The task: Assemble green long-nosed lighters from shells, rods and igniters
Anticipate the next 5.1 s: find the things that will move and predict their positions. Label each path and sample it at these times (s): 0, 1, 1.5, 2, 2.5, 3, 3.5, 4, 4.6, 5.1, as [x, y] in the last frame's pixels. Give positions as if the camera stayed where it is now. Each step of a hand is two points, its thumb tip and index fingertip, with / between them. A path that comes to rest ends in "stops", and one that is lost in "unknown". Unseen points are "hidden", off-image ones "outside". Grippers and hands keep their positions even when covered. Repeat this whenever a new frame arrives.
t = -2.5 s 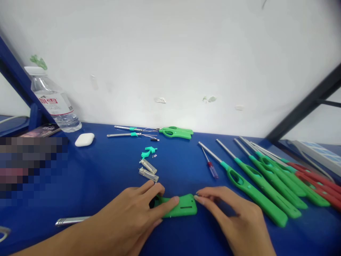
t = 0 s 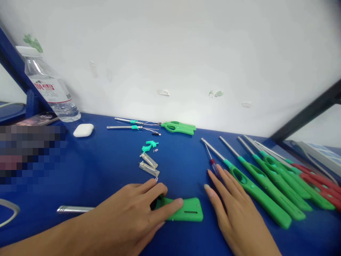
red and purple screwdriver: [212, 161] hidden hidden [245, 215] [222, 190] [226, 194] [228, 201] [230, 206] [233, 199] [230, 199]
left hand: [154, 219]/[184, 202] [155, 217]/[183, 203] [156, 218]/[183, 202] [156, 217]/[183, 203] [152, 213]/[185, 206] stops

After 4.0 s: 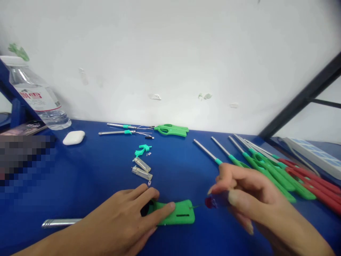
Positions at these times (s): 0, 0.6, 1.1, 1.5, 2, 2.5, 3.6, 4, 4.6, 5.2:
red and purple screwdriver: [211, 203] [216, 196] [212, 197] [215, 200] [212, 198] [209, 201] [211, 198] [208, 204] [209, 202] [212, 202]
right hand: [218, 187]/[215, 201] [206, 180]/[239, 194] [222, 175]/[207, 196] [215, 191]/[216, 193] [211, 180]/[236, 196] [224, 183]/[214, 202] [213, 187]/[212, 192] [220, 191]/[211, 203] [216, 197]/[213, 208] [211, 199]/[215, 204]

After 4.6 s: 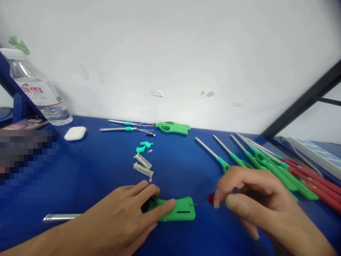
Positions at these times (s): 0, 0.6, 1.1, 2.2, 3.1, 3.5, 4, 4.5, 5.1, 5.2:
red and purple screwdriver: [212, 199] [215, 199] [215, 186] [191, 180] [188, 178] [190, 180] [192, 178] stops
right hand: [220, 194]/[216, 206] [214, 196]/[218, 201] [224, 164]/[223, 184] [194, 184]/[194, 181] [191, 179]/[187, 177] [192, 185]/[188, 183] [195, 183]/[190, 181] stops

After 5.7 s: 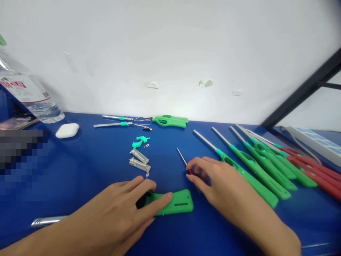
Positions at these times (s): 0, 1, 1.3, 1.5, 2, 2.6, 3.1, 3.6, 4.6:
green long-nosed lighter: [156, 203] [156, 202] [156, 202] [156, 202] [154, 201] [154, 182] [241, 165] [250, 134] [210, 148]
left hand: [143, 210]/[175, 199] [142, 209]/[175, 198] [143, 210]/[175, 199] [143, 210]/[175, 199] [147, 210]/[167, 193] [142, 192]/[154, 165] [138, 183]/[154, 167] [139, 185]/[154, 172] [139, 186]/[152, 182]
right hand: [191, 176]/[188, 174] [192, 176]/[187, 175] [194, 175]/[187, 175] [194, 174]/[188, 174] [177, 185]/[177, 177] [185, 177]/[183, 176] unknown

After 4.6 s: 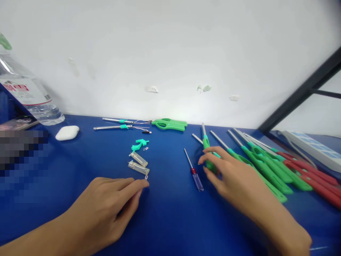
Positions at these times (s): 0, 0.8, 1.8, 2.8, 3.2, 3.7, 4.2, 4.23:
green long-nosed lighter: [208, 152] [201, 153] stops
green shell half with teal switch: [169, 126] [169, 126] [168, 126] [182, 135] [177, 192] [174, 192] [175, 187] [175, 187]
green shell half with slot: hidden hidden hidden [185, 141] [179, 199] [175, 199] [172, 198] [172, 198]
left hand: [139, 189]/[151, 185] [139, 189]/[151, 186] [137, 193]/[147, 197] [133, 186]/[151, 169] [135, 196]/[162, 178] [136, 196]/[157, 185] [121, 193]/[156, 176] [120, 193]/[156, 176]
right hand: [208, 167]/[201, 165] [208, 168]/[197, 171] [180, 135]/[180, 127] [202, 142]/[205, 137] [201, 196]/[194, 185] [195, 199]/[191, 187] [194, 194]/[191, 183] [194, 194]/[191, 183]

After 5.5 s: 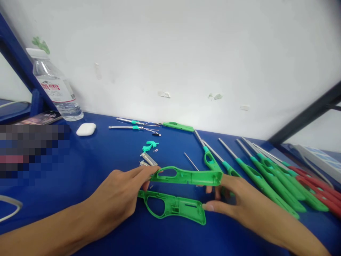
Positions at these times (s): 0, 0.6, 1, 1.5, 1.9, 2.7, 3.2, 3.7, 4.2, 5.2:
green shell half with teal switch: [184, 176] [177, 171] [174, 176] stops
green shell half with slot: [173, 206] [173, 206] [172, 206] [171, 206] [171, 205] [170, 207] [185, 202] [193, 205] stops
metal rod with teal collar and wires: [135, 127] [135, 127] [135, 127] [135, 127] [135, 127] [129, 132] [149, 176] [151, 186] [160, 198] [166, 198]
left hand: [133, 179]/[158, 170] [147, 175]/[156, 171] [151, 174]/[157, 173] [136, 150]/[144, 143] [132, 135]/[135, 126] [133, 132]/[134, 130] [153, 178]/[160, 178] [156, 190]/[165, 189] [155, 196]/[158, 204] [159, 195]/[167, 201]
right hand: [202, 204]/[208, 198] [201, 206]/[197, 198] [200, 201]/[199, 198] [200, 198]/[198, 197] [201, 198]/[200, 196] [181, 210]/[180, 191] [197, 212]/[189, 197] [205, 216]/[200, 203] [205, 218]/[199, 204] [203, 219]/[201, 209]

